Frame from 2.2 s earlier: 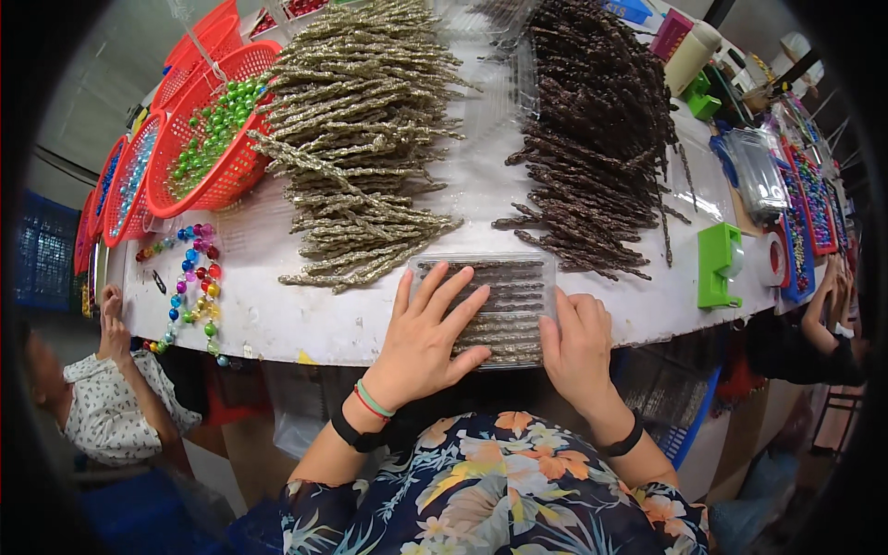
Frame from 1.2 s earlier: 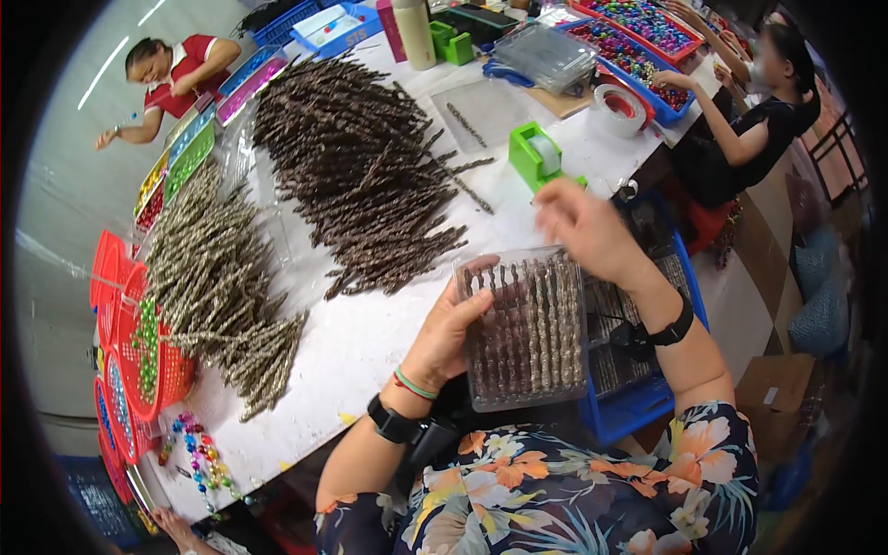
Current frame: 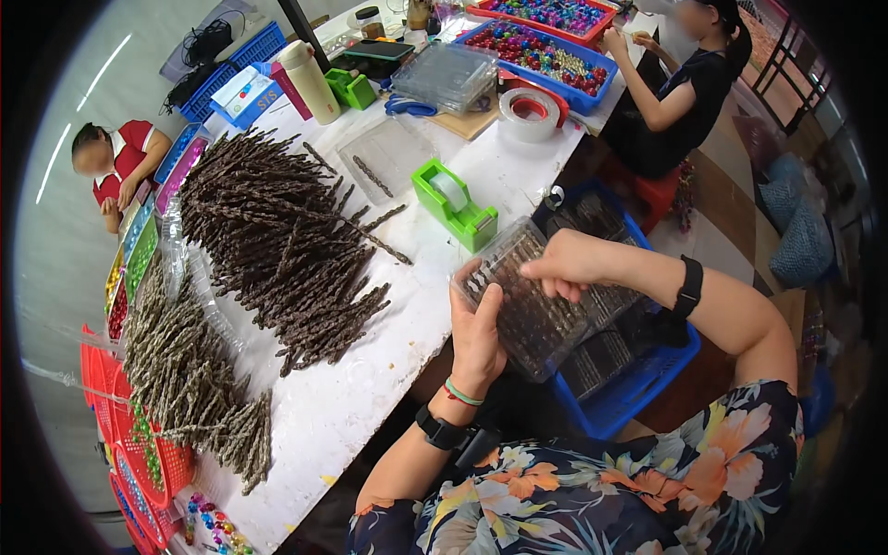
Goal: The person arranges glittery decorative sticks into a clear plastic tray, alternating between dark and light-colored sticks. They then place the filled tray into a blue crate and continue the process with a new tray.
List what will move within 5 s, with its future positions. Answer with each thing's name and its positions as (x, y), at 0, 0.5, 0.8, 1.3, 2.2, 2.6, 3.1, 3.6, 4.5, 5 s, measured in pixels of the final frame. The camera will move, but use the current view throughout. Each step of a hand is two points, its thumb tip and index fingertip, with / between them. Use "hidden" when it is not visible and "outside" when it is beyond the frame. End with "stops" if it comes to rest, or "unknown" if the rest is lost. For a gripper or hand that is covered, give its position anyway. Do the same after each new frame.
clear plastic pack of glitter sticks: (526, 300) (551, 325) (545, 317) (543, 361) (500, 320) (505, 361) (520, 308) (537, 297) (530, 309) (530, 365)
left hand: (496, 284)/(478, 259) (519, 308)/(499, 278) (522, 310)/(507, 280) (531, 346)/(530, 309) (381, 334)/(353, 304) (473, 329)/(481, 304) (479, 280)/(478, 266) (489, 277)/(487, 261) (528, 319)/(521, 300) (523, 340)/(525, 321)
right hand: (522, 267)/(548, 285) (529, 223)/(531, 226) (501, 238)/(504, 244) (547, 323)/(543, 327) (555, 273)/(535, 270) (491, 244)/(490, 244) (508, 237)/(519, 252) (547, 251)/(561, 244) (516, 272)/(520, 276) (550, 321)/(530, 293)

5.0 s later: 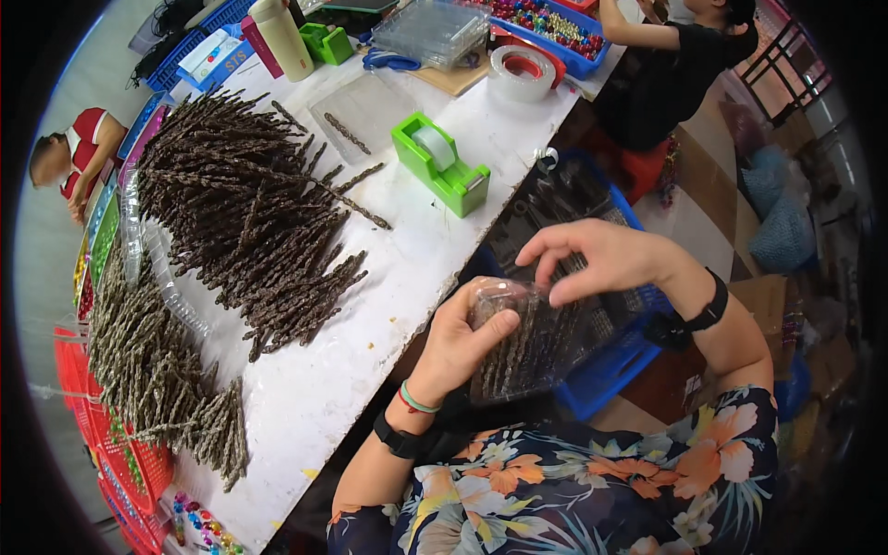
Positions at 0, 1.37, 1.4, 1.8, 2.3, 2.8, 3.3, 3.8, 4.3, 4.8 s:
clear plastic pack of glitter sticks: (524, 341) (586, 325) (586, 325) (583, 319) (586, 320) (579, 318) hidden hidden hidden hidden
clear grooved plastic tray: hidden hidden hidden hidden hidden hidden hidden hidden (155, 264) (238, 302)
left hand: (518, 314)/(518, 292) (462, 344)/(457, 332) (460, 344)/(456, 332) (455, 357)/(449, 343) (454, 369)/(445, 353) (469, 367)/(459, 352) (451, 393)/(443, 369) (298, 461)/(293, 459) (304, 456)/(294, 455) (312, 465)/(295, 459)
right hand: (546, 293)/(522, 261) (596, 340)/(598, 344) (594, 341)/(597, 347) (580, 336)/(600, 345) (578, 332)/(592, 318) (572, 329)/(591, 312) (561, 296)/(560, 284) (305, 347)/(274, 323) (153, 274)/(158, 249) (300, 262)/(251, 208)

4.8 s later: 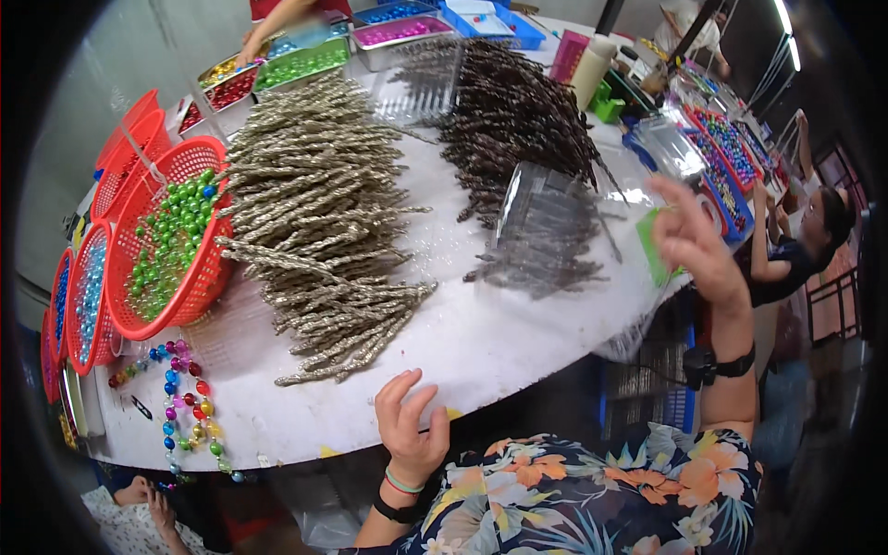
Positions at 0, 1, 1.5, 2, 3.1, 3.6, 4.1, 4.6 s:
clear grooved plastic tray: (542, 229) (517, 359) (523, 361) (529, 362) stops
dark brown glitter stick: (610, 239) (652, 239) (597, 301) (510, 325) (525, 321) stops
dark brown glitter stick: hidden hidden hidden hidden hidden (531, 286) (530, 334) (531, 330)
left hand: (440, 407)/(437, 392) (515, 426)/(500, 383) unknown
right hand: (659, 247)/(640, 194) (663, 253)/(665, 242) (603, 308)/(603, 298) (527, 331)/(529, 325) (570, 324)/(572, 319) (576, 281)/(578, 276) (577, 331)/(580, 327) (571, 283)/(568, 278)

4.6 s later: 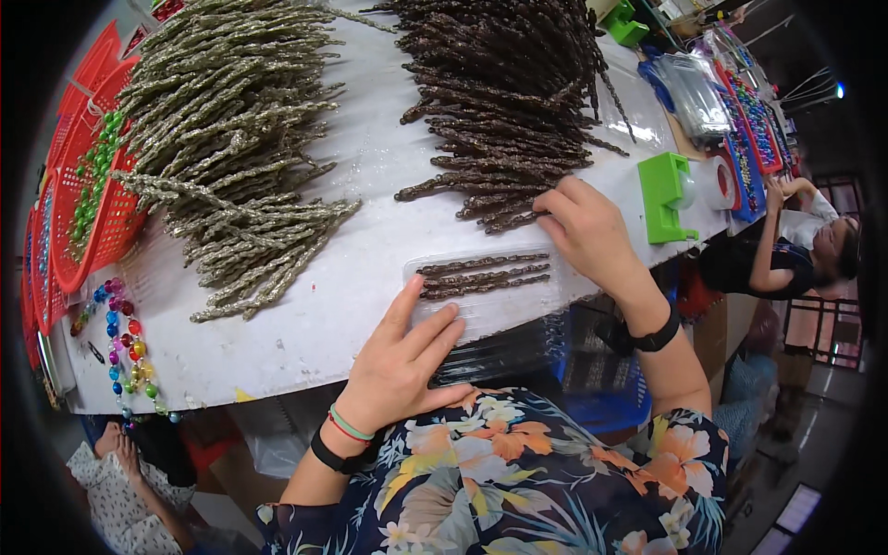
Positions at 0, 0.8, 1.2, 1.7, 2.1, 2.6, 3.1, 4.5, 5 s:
clear grooved plastic tray: (487, 314) (486, 313) (485, 312) (485, 312) (485, 312) (487, 308) (484, 309) (402, 307) (389, 312)
dark brown glitter stick: (519, 219) (488, 305) (383, 295) stops
dark brown glitter stick: hidden (534, 219) (518, 223) (527, 242) (467, 301) (376, 310) stops
dark brown glitter stick: hidden hidden hidden hidden hidden (504, 209) (482, 296) hidden hidden
left hand: (466, 385)/(459, 326) (467, 382)/(460, 329) (469, 384)/(459, 331) (468, 382)/(458, 332) (471, 381)/(460, 330) (471, 379)/(457, 327) (469, 379)/(456, 328) (420, 380)/(396, 353) (415, 384)/(344, 324)
right hand: (548, 219)/(545, 212) (511, 303)/(512, 293) (537, 242)/(534, 234) (542, 254)/(537, 241) (508, 262)/(509, 255) (540, 180)/(541, 171) (545, 275)/(542, 266) (332, 217)/(335, 201) (488, 257)/(485, 242)

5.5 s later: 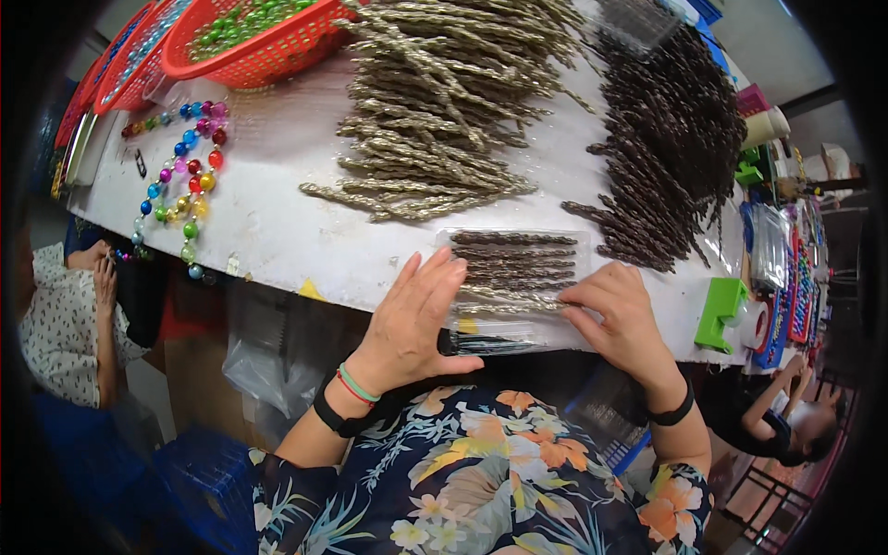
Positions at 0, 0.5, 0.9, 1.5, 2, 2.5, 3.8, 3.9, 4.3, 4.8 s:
gold glitter stick: hidden hidden hidden hidden hidden hidden (558, 297) (540, 312) (503, 318) hidden
right hand: (569, 314)/(569, 301) (569, 315)/(569, 304) (572, 307)/(570, 294) (560, 316)/(562, 303) (544, 306)/(549, 296) (544, 303)/(549, 294) (623, 297)/(623, 292) (608, 312)/(609, 308) (562, 318)/(565, 316) (489, 195)/(498, 176)

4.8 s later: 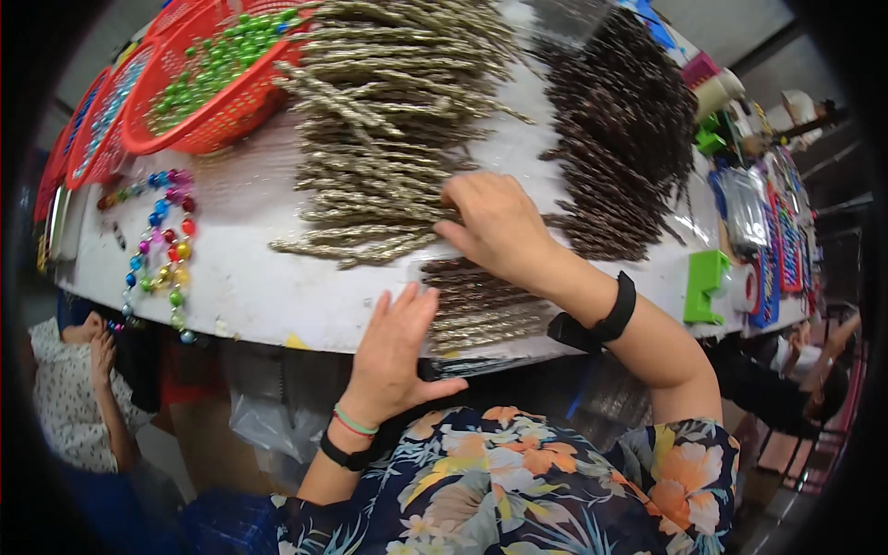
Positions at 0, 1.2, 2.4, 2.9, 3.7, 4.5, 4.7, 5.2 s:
gold glitter stick: (409, 243) (479, 344) (488, 345) stops
gold glitter stick: hidden hidden hidden (406, 246) (504, 357) (500, 358) stops
gold glitter stick: hidden hidden hidden hidden hidden hidden (358, 260) (483, 287)
left hand: (459, 381)/(431, 298) (463, 377)/(432, 298) (465, 380)/(434, 302) (464, 375)/(434, 302) (472, 377)/(442, 304) (467, 378)/(451, 329) stops
right hand: (445, 222)/(449, 203) (552, 334)/(551, 326) (534, 354)/(534, 348) (459, 224)/(468, 213) (571, 343)/(573, 335) (437, 292)/(419, 277) (402, 272)/(391, 259) (554, 290)/(546, 281)

